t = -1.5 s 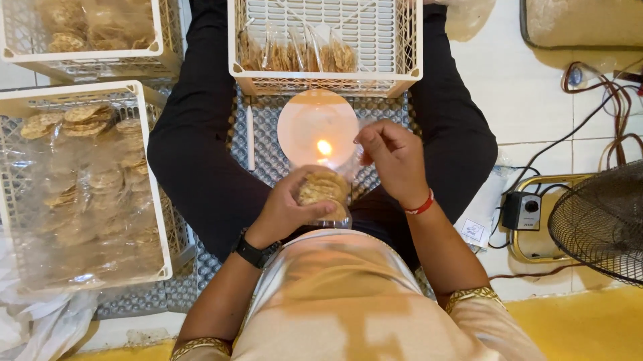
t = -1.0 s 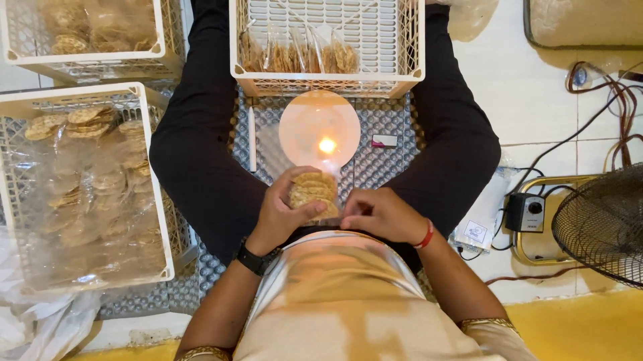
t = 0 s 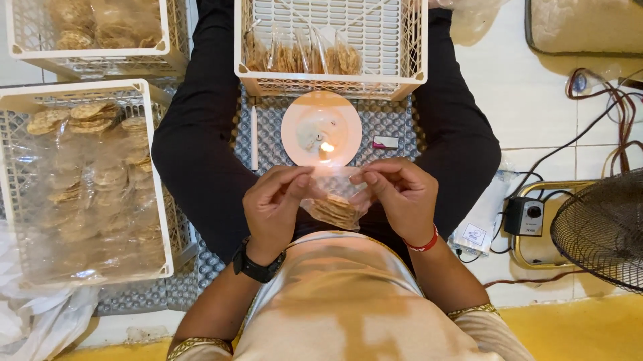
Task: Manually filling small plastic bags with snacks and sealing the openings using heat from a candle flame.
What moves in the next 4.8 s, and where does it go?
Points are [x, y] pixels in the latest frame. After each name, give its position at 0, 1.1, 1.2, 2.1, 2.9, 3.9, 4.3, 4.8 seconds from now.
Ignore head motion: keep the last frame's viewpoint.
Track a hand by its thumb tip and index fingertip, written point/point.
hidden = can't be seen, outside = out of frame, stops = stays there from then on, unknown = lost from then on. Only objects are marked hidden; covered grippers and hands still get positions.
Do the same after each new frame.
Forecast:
small clear plastic bag of round crackers: [336, 202] [335, 200] [335, 200] [331, 197] [343, 193] [335, 194] [337, 200] [333, 188]
left hand: [309, 176]/[314, 171] [302, 178]/[311, 179] [304, 180]/[308, 175] [303, 188]/[307, 177] [310, 189]/[309, 174] [305, 182]/[312, 175] [302, 189]/[312, 188] [303, 181]/[307, 167]
right hand: [368, 173]/[365, 168] [373, 173]/[366, 172] [375, 175]/[366, 174] [361, 174]/[360, 170] [371, 172]/[369, 168] [368, 175]/[365, 168] [375, 182]/[372, 182] [369, 180]/[367, 164]

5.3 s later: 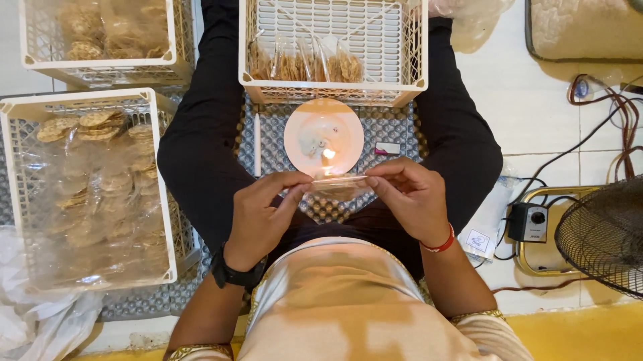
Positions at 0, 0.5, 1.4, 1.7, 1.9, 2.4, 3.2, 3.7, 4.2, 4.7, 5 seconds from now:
small clear plastic bag of round crackers: [338, 189] [335, 186] [339, 178] [337, 188] [336, 195] [338, 194] [329, 176] [329, 185] [338, 192] stops
left hand: [306, 185]/[311, 181] [297, 184]/[308, 183] [307, 177]/[315, 169] [307, 177]/[315, 171] [306, 181]/[316, 178] [308, 184]/[314, 176] [315, 183]/[323, 178] [310, 184]/[316, 182] [314, 179]/[315, 179] [317, 179]/[322, 174] [313, 176]/[320, 168]
right hand: [368, 179]/[367, 171] [373, 192]/[373, 191] [368, 170]/[366, 162] [373, 175]/[370, 169] [375, 182]/[373, 175] [373, 188]/[372, 182] [346, 186]/[350, 166] [348, 176]/[352, 173] [370, 179]/[371, 181] [377, 174]/[372, 165] [375, 174]/[373, 165]

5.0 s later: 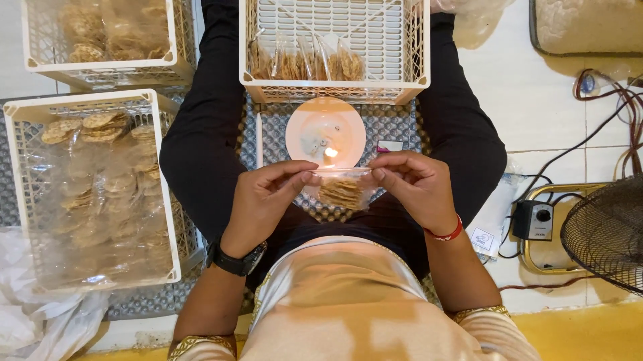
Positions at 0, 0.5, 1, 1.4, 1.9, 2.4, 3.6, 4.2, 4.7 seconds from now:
small clear plastic bag of round crackers: [342, 191] [339, 185] [339, 184] [331, 195] [341, 207] [332, 203] [334, 195] [331, 199] [325, 198]
left hand: [312, 175]/[319, 166] [309, 183]/[315, 172] [313, 186]/[324, 177] [315, 190]/[327, 184] [321, 195]/[322, 193] [313, 178]/[321, 174] [311, 184]/[310, 158] [319, 195]/[333, 186] [303, 189]/[307, 183]
right hand: [375, 172]/[372, 163] [375, 180]/[371, 173] [368, 183]/[359, 170] [342, 182]/[343, 176] [373, 191]/[367, 185] [370, 182]/[363, 175] [367, 182]/[361, 162] [330, 191]/[330, 178] [355, 183]/[350, 181]

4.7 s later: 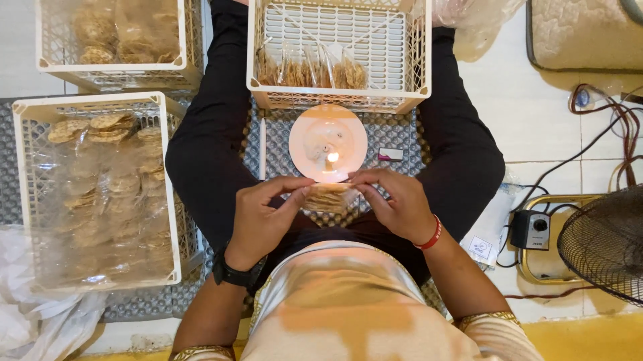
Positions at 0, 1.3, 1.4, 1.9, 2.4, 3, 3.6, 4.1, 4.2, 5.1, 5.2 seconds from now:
small clear plastic bag of round crackers: [329, 199] [346, 180] [346, 181] [338, 199] [333, 195] [338, 192] [339, 189] [338, 188] stops
left hand: [307, 189]/[312, 183] [317, 160]/[323, 160] [323, 154]/[326, 155] [311, 173]/[314, 172] [301, 178]/[303, 178] [308, 185]/[307, 189] [309, 186]/[307, 190] [310, 185]/[307, 190] [310, 185]/[307, 189] [312, 179]/[309, 185] [313, 178]/[309, 183]
right hand: [358, 184]/[353, 182] [377, 156]/[375, 157] [370, 148]/[371, 149] [357, 168]/[355, 172] [342, 166]/[340, 166] [342, 164]/[339, 165] [341, 162]/[339, 161] [342, 162]/[339, 160] [342, 162]/[340, 160] [346, 156]/[344, 157] [348, 156]/[345, 156]

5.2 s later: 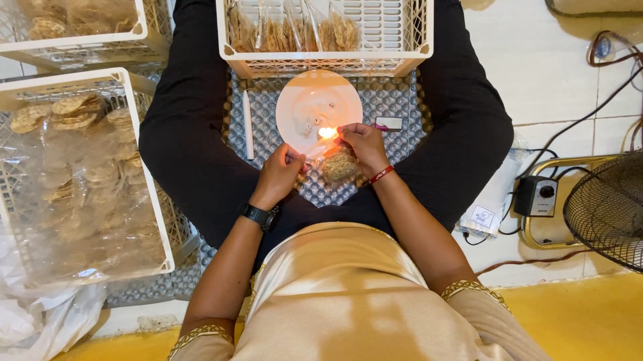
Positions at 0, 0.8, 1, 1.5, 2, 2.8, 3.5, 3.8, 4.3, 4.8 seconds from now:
small clear plastic bag of round crackers: [337, 163] [341, 162] [342, 162] [346, 159] [348, 156] [355, 153] [360, 151] [363, 148] [375, 129] [353, 144]
left hand: [305, 158]/[301, 164] [311, 153]/[306, 159] [312, 152]/[307, 159] [315, 149]/[309, 155] [316, 147]/[309, 151] [324, 145]/[309, 152] [324, 147]/[308, 154] [313, 152]/[300, 159] [314, 149]/[308, 152] [340, 146]/[337, 118]
right hand: [343, 131]/[340, 132] [348, 128]/[346, 129] [349, 128]/[347, 128] [351, 126]/[350, 127] [354, 125]/[353, 127] [364, 122]/[363, 125] [369, 119]/[367, 123] [375, 118]/[373, 120] [401, 100]/[401, 102] [381, 129]/[383, 131]

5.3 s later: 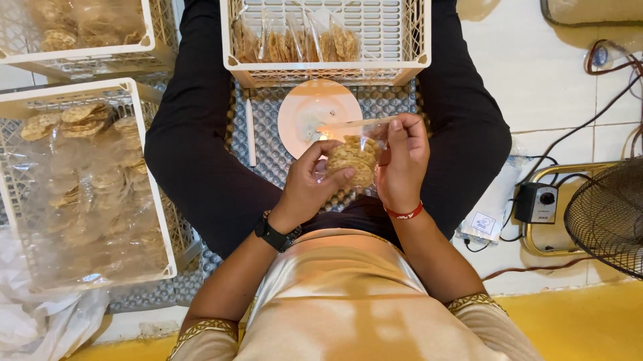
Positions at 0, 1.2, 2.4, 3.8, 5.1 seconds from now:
small clear plastic bag of round crackers: [353, 158] [373, 38] [348, 52] [366, 39] [366, 39]
left hand: [353, 173]/[343, 144] [274, 112]/[262, 86] [274, 114]/[265, 95] [170, 140]/[184, 139] [91, 162]/[57, 147]
right hand: [396, 119]/[393, 124] [372, 55]/[370, 17] [342, 38]/[342, 42] [245, 118]/[239, 120] [196, 217]/[188, 217]

